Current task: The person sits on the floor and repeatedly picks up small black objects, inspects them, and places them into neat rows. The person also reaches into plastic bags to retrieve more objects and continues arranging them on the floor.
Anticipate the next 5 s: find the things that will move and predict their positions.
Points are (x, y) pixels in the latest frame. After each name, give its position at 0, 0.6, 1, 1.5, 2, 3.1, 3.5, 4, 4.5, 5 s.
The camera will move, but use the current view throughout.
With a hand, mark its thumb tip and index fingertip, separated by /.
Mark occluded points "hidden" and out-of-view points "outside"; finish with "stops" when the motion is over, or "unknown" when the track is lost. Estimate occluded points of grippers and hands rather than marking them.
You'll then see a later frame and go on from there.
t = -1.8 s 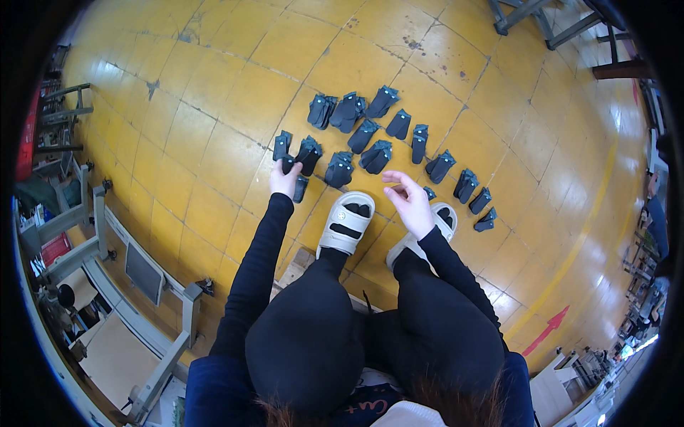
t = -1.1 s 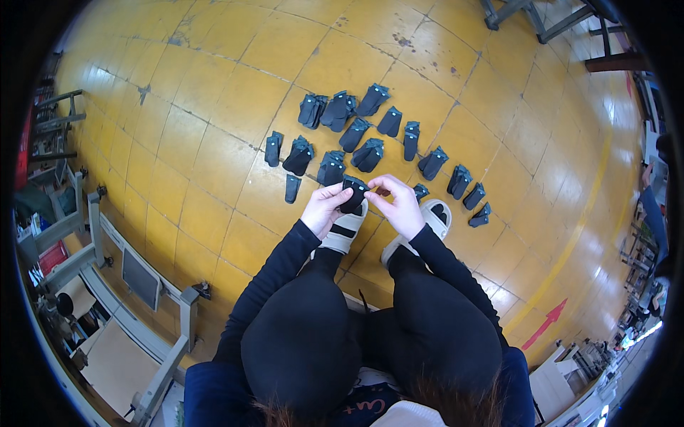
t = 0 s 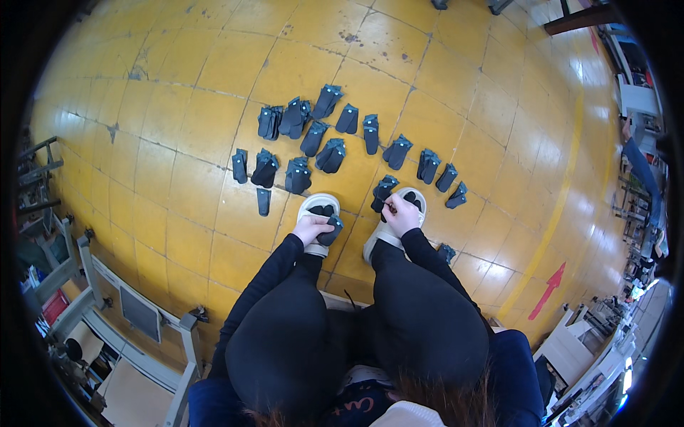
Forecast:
narrow black fabric piece: (331, 230) (330, 225) (329, 227) (312, 196) (305, 193) (333, 211) (346, 211) (372, 137) stops
black fabric piece with green sticker: (330, 231) (329, 227) (328, 228) (310, 198) (304, 194) (328, 212) (321, 216) stops
left hand: (333, 228)/(335, 224) (332, 223)/(335, 222) (333, 226)/(337, 223) (313, 201)/(314, 194) (299, 194)/(301, 188) (329, 218)/(329, 211) (326, 208)/(324, 208) stops
right hand: (386, 207)/(390, 205) (386, 205)/(390, 203) (383, 203)/(385, 200) (329, 193)/(327, 185) (324, 197)/(324, 191) (337, 207)/(341, 207) (352, 207)/(355, 208) (378, 136)/(382, 133) (384, 196)/(384, 193) (386, 207)/(385, 206)

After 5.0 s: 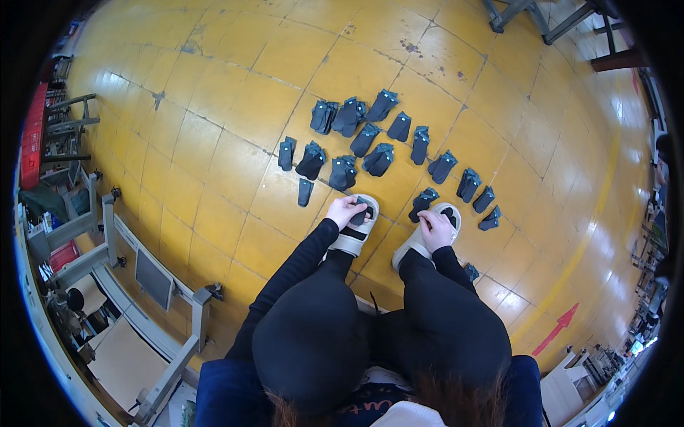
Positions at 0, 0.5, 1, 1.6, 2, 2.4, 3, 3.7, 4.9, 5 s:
black fabric piece with green sticker: (359, 212) (360, 213) (360, 212) (360, 211) (354, 159) (346, 120) (355, 120) stops
bundle of black fabric pieces: hidden hidden hidden hidden hidden hidden hidden (422, 373) (432, 380) (436, 381)
left hand: (366, 205)/(365, 206) (366, 204)/(366, 205) (365, 205)/(365, 205) (357, 205)/(362, 201) (349, 160)/(352, 151) (338, 133)/(331, 123) (275, 214)/(279, 204) (266, 245)/(288, 222) (267, 225)/(268, 216) (268, 226)/(269, 216)
right hand: (423, 218)/(422, 217) (424, 218)/(423, 217) (424, 218)/(423, 216) (424, 219)/(422, 217) (425, 218)/(424, 217) (421, 218)/(421, 217) (448, 236)/(455, 226) (441, 344)/(441, 341) (414, 383)/(413, 384) (419, 384)/(418, 385)

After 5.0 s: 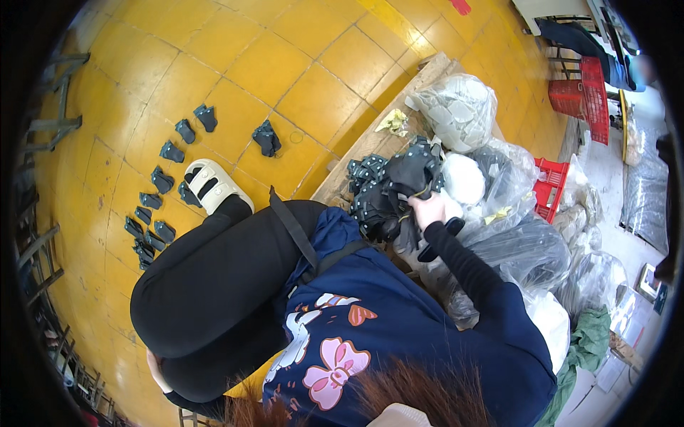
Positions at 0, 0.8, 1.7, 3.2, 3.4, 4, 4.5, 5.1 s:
bundle of black fabric pieces: (408, 179) (389, 188) hidden (388, 178) stops
left hand: (169, 340)/(174, 333) (164, 341)/(169, 332) (158, 336)/(152, 334) (148, 303)/(152, 280) (97, 278)/(101, 258) (127, 240)/(155, 240) (128, 239)/(152, 237) (127, 263)/(151, 248)
right hand: (411, 198)/(419, 195) (397, 219)/(421, 187) (132, 158)/(146, 149) (208, 240)/(189, 226) (239, 265)/(212, 239) (498, 161)/(522, 162) (465, 148)/(498, 155) (466, 144)/(491, 159)

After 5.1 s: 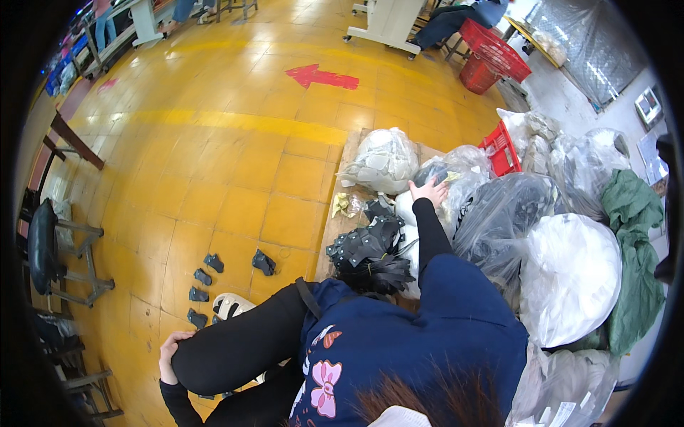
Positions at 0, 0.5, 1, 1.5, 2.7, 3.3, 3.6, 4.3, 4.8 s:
black smartphone: (430, 260) (430, 260) (430, 260) (430, 260) (430, 260) (383, 217) (350, 204) (349, 215) (349, 215)
large clear bag of dark pieces: (504, 226) (504, 226) (504, 226) (504, 226) (504, 226) (504, 226) (504, 226) (504, 226) (487, 227)
left hand: (172, 346)/(190, 340) (182, 339)/(191, 335) (191, 339)/(199, 333) (183, 349)/(192, 341) (191, 356)/(198, 349) (188, 362)/(195, 353) (188, 360)/(196, 351) (180, 351)/(190, 344) (177, 352)/(188, 346)
right hand: (409, 182)/(438, 176) (467, 161)/(473, 162) (571, 170)/(575, 173) (526, 178)/(544, 184) (411, 203)/(413, 201) (403, 200)/(400, 197) (365, 192)/(364, 190) (493, 148)/(503, 148) (542, 167)/(561, 183)

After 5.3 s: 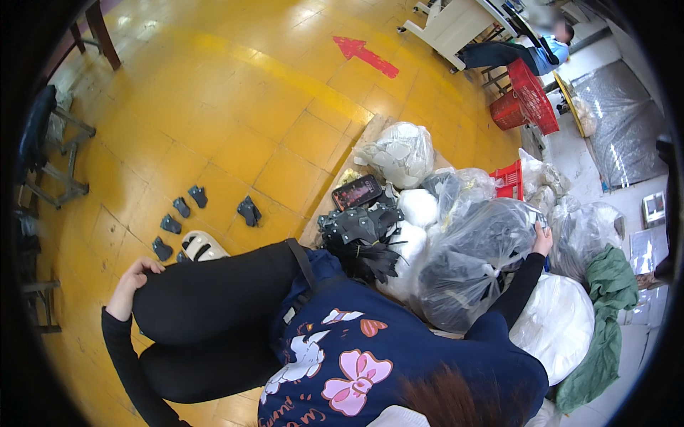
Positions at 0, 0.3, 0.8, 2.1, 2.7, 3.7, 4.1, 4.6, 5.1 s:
large clear bag of dark pieces: (478, 259) (455, 248) (459, 238) (365, 213) (345, 217) (303, 192) (306, 187) (303, 176) (300, 107)
left hand: (146, 281)/(158, 276) (143, 282)/(154, 278) (142, 284)/(154, 279) (143, 293)/(157, 288) (141, 292)/(155, 287) (143, 295)/(159, 292) (139, 292)/(154, 291) (140, 292)/(155, 290) (139, 304)/(154, 302)
right hand: (541, 222)/(543, 226) (499, 211)/(517, 216) (415, 172)/(426, 173) (398, 225)/(387, 176) (388, 198)/(394, 200) (306, 168)/(320, 172) (384, 192)/(379, 184) (326, 208)/(322, 226) (341, 61)/(339, 62)

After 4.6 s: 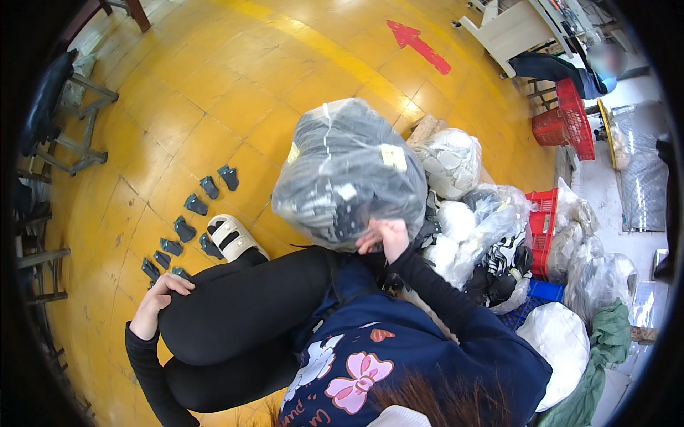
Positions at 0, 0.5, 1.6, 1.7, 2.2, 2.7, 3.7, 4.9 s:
large clear bag of dark pieces: (351, 176) (352, 94) (336, 60) (338, 64) (349, 133) (355, 129) stops
bundle of black and white pieces: (499, 272) (499, 272) (499, 272) (499, 272) (499, 272) (499, 272) (517, 217) (210, 151)
left hand: (167, 301)/(183, 297) (165, 312)/(181, 307) (176, 312)/(184, 316) (176, 311)/(184, 314) (170, 285)/(181, 289) (163, 277)/(168, 282) (161, 256)/(169, 260) (169, 250)/(172, 227)
right hand: (374, 218)/(365, 235) (404, 54)/(400, 54) (329, 73)/(338, 82) (339, 78)/(345, 88) (369, 164)/(373, 166) (519, 254)/(534, 264) (527, 214)/(523, 219) (250, 141)/(229, 137)

